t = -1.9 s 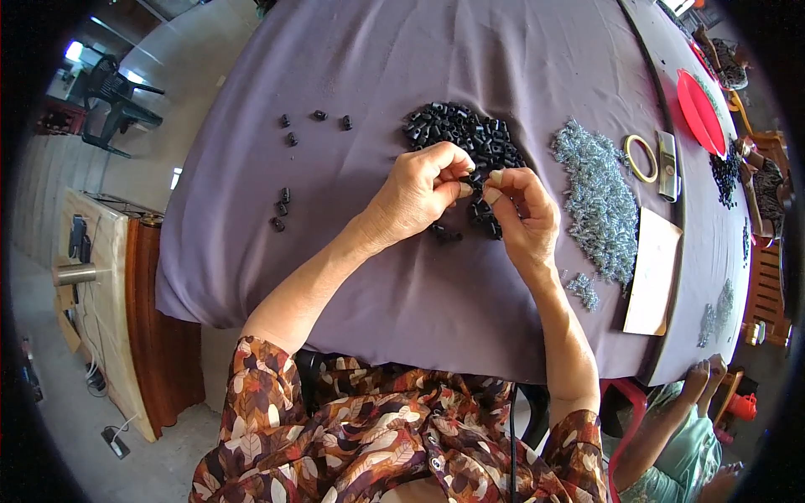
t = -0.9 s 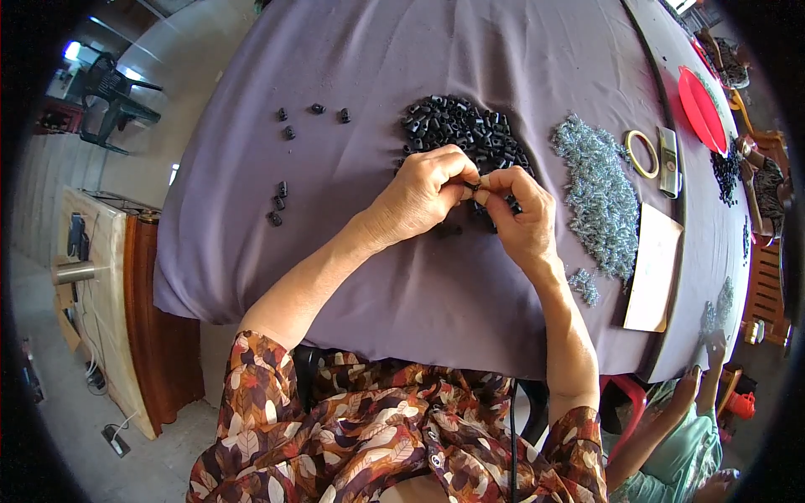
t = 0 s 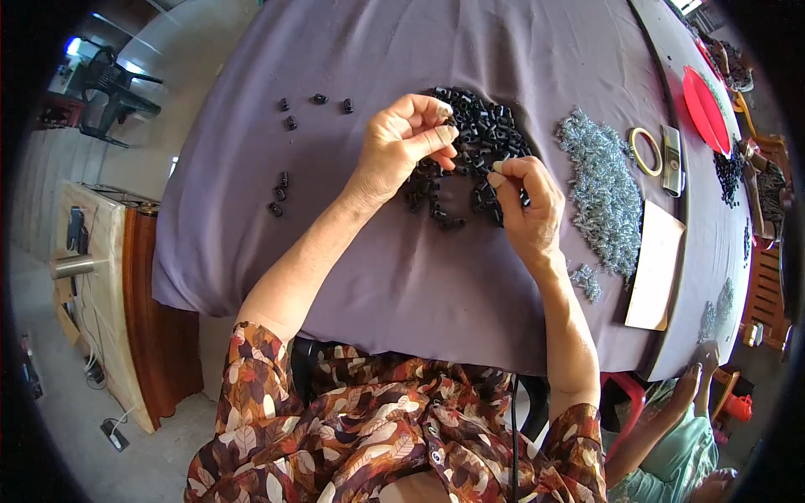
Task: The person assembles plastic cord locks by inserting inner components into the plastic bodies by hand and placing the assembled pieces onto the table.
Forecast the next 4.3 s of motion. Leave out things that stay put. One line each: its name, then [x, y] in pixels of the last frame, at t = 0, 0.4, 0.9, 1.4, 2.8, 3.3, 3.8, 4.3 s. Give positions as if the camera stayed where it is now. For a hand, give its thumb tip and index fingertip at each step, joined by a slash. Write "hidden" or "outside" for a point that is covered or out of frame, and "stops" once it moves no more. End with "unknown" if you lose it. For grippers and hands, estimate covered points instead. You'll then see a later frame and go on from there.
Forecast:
black cord lock body: [449, 121] [441, 119] [431, 116] [435, 117] [469, 148] [477, 159] [483, 168] [485, 171]
left hand: [453, 131]/[453, 120] [443, 124]/[445, 114] [441, 120]/[436, 112] [445, 119]/[437, 114] [467, 153]/[470, 143] [474, 161]/[476, 152] [479, 167]/[482, 160] [480, 169]/[484, 166]
right hand: [496, 177]/[502, 171] [483, 188]/[481, 181] [471, 197]/[467, 191] [460, 193]/[441, 181] [508, 166]/[504, 158] [505, 164]/[499, 160] [497, 169]/[502, 171] [496, 175]/[499, 176]

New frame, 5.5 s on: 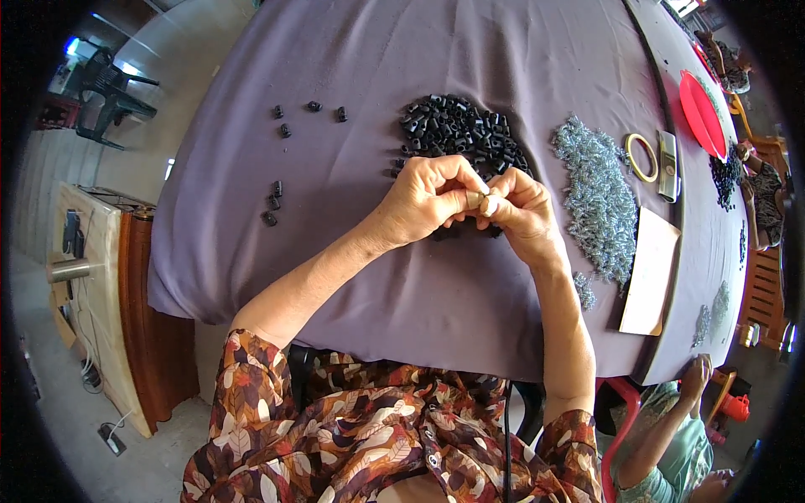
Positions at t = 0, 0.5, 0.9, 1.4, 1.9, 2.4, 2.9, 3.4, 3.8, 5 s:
black cord lock body: [483, 196] [480, 186] [483, 197] [470, 167] hidden hidden hidden hidden [347, 113] [347, 113]
left hand: [481, 196]/[479, 196] [476, 182]/[474, 182] [480, 190]/[476, 193] [462, 164]/[474, 163] [362, 87]/[362, 82] [369, 104]/[363, 104] [355, 108]/[357, 104] [397, 123]/[397, 118] [406, 150]/[404, 140] [462, 163]/[466, 161]
right hand: [483, 199]/[493, 200] [482, 189]/[490, 183] [482, 198]/[488, 187] [483, 183]/[496, 174] [566, 163]/[562, 150] [562, 165]/[563, 159] [562, 168]/[562, 162] [565, 160]/[567, 157] [534, 168]/[534, 164] [486, 190]/[493, 182]

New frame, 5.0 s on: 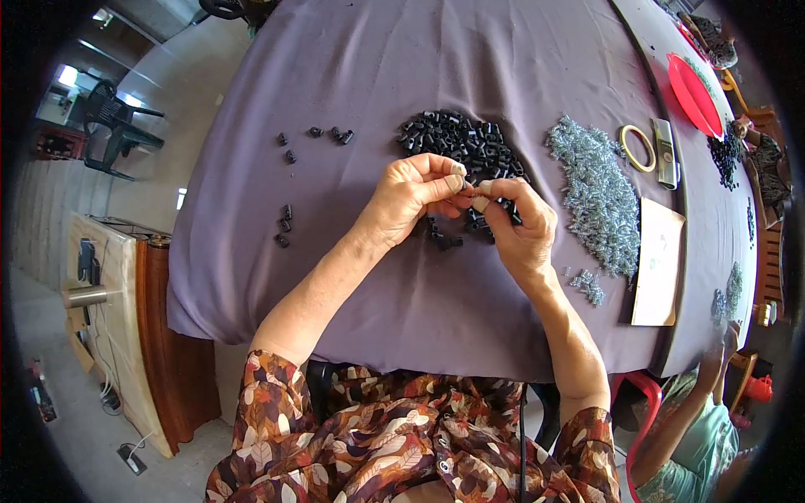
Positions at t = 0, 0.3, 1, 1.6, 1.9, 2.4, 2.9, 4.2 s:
black cord lock body: [463, 181] [471, 185] [467, 187] [478, 199] [475, 204] [416, 133] [423, 139] [465, 176]
left hand: [458, 175]/[461, 173] [464, 182]/[462, 182] [465, 182]/[458, 187] [470, 190]/[478, 187] [465, 198]/[475, 194] [402, 131]/[415, 124] [409, 135]/[420, 131] [454, 172]/[460, 168]
right hand: [483, 199]/[488, 190] [484, 202]/[487, 195] [480, 212]/[478, 202] [469, 210]/[492, 204] [468, 213]/[488, 210] [464, 220]/[456, 218] [451, 237]/[434, 229] [474, 203]/[491, 197]

